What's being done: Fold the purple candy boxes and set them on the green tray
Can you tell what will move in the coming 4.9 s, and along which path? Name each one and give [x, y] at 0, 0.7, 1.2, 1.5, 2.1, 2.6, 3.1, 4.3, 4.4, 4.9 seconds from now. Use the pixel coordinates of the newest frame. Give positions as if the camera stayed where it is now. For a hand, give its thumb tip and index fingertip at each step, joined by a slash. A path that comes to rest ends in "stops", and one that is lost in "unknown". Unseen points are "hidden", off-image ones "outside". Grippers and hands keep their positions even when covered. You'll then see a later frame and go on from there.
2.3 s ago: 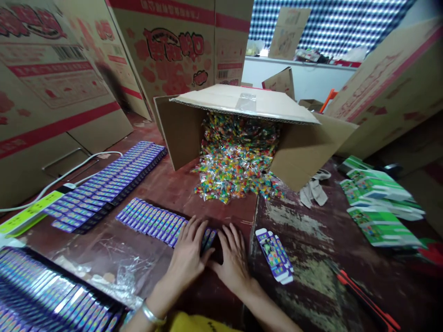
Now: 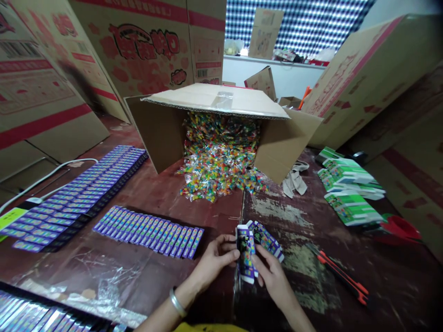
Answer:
purple candy box: [246, 253] [237, 262] [228, 248] [227, 247] [226, 259] [227, 258] [230, 262] [231, 237] [236, 238] [232, 240]
small colorful candy packet: hidden hidden hidden hidden hidden hidden hidden [258, 205] [250, 216] hidden
left hand: [239, 254]/[238, 241] [238, 276]/[247, 258] [226, 240]/[229, 241] [224, 243]/[216, 225] [224, 256]/[222, 239] [225, 255]/[224, 240] [226, 255]/[228, 235] [232, 254]/[235, 236] [235, 250]/[238, 235] [231, 248]/[229, 233]
right hand: [253, 257]/[249, 245] [244, 275]/[240, 271] [232, 243]/[231, 247] [235, 238]/[235, 225] [238, 240]/[240, 236] [231, 240]/[236, 242] [235, 237]/[239, 247] [262, 201]/[265, 203] [257, 209]/[260, 212] [240, 227]/[237, 234]

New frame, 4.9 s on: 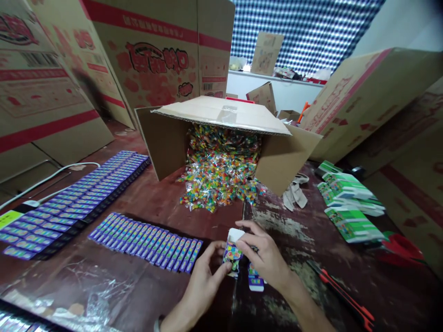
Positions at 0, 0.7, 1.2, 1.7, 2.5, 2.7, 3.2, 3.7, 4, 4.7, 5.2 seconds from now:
purple candy box: [233, 255] [233, 264] [233, 266] [229, 267] [197, 257] [201, 258] [196, 257] [216, 251] [214, 250] hidden hidden
row of purple candy boxes: [145, 243] [145, 243] [145, 243] [145, 243] [148, 244] [157, 246] [155, 250] [158, 249] [162, 249] [144, 242] [54, 230]
left hand: [232, 263]/[230, 247] [234, 267]/[226, 247] [231, 272]/[226, 242] [228, 271]/[228, 250] [156, 244]/[155, 238] [118, 229]/[114, 223] [124, 227]/[118, 227] [115, 251]/[95, 238] [117, 254]/[110, 236] [104, 256]/[88, 262] [3, 262]/outside
right hand: [242, 241]/[238, 249] [239, 250]/[240, 245] [236, 246]/[240, 252] [231, 285]/[230, 251] [197, 278]/[207, 241] [202, 276]/[213, 239] [193, 255]/[196, 243] [209, 263]/[208, 243] [207, 264]/[206, 244] [192, 220]/[200, 219] [123, 183]/[138, 180]

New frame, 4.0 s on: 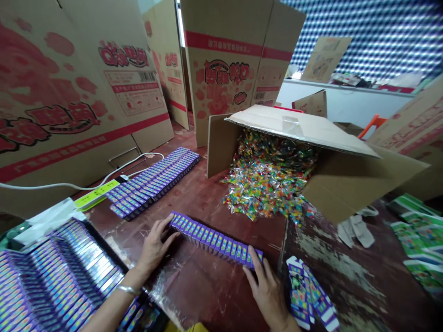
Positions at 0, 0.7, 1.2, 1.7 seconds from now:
row of purple candy boxes: [215, 241] [197, 230] [142, 200] [137, 167]
left hand: [177, 232]/[174, 216] [168, 231]/[156, 232] [119, 214]/[108, 217] [122, 178]/[116, 191]
right hand: [249, 271]/[251, 250] [236, 221]/[241, 223] [192, 175]/[201, 175] [170, 145]/[177, 147]

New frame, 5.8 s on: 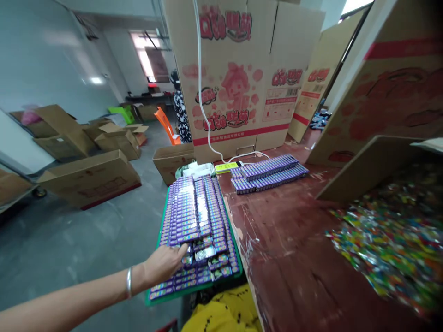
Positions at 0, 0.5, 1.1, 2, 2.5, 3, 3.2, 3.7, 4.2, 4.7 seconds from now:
left hand: [180, 260]/[183, 257] [248, 304]/[242, 300] outside outside outside outside outside/[389, 317] outside outside/[383, 328] outside

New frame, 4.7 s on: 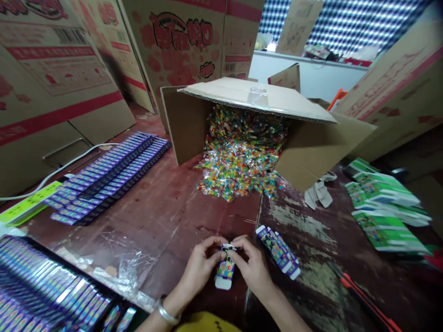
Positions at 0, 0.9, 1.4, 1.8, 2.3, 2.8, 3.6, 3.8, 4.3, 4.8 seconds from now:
purple candy box: [226, 266] [209, 244] [209, 244] [208, 254] [211, 250] [228, 248] [233, 257] [232, 256] [223, 256] [183, 221]
purple candy box: [278, 252] [278, 252] [278, 252] [278, 252] [278, 252] [278, 252] [278, 252] [278, 252] [278, 252] [272, 244]
small colorful candy packet: hidden [226, 194] [223, 205] [220, 217] [215, 237] hidden hidden hidden hidden hidden
left hand: [226, 254]/[227, 245] [203, 254]/[208, 239] [207, 260]/[205, 249] [203, 272]/[205, 257] [204, 263]/[207, 253] [225, 256]/[223, 233] [231, 261]/[228, 236] [229, 262]/[230, 234] [220, 254]/[223, 239] [191, 220]/[188, 206]
right hand: [230, 253]/[230, 250] [224, 202]/[224, 197] unknown

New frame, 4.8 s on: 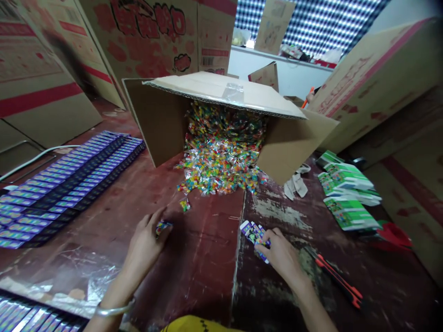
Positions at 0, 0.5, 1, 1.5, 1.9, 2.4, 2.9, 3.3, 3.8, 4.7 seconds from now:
purple candy box: [163, 227] [159, 237] stops
purple candy box: [255, 239] [236, 238] [217, 263] [217, 248] [218, 249] [219, 260] [216, 261] [209, 267] [182, 249] [199, 243]
left hand: [171, 225]/[168, 210] [241, 257]/[236, 248] [218, 264]/[228, 248] [219, 249]/[222, 246] [216, 249]/[208, 228] [216, 251]/[212, 241] [215, 257]/[214, 237] [211, 257]/[212, 245] [175, 262]/[172, 240] [199, 245]/[201, 236]
right hand: [261, 245]/[265, 241] [246, 248]/[248, 254] [227, 264]/[222, 245] [229, 248]/[230, 239] [226, 243]/[227, 230] [225, 239]/[228, 239] [222, 239]/[227, 243] [217, 251]/[219, 253] [182, 206]/[179, 203] [205, 225]/[202, 229]

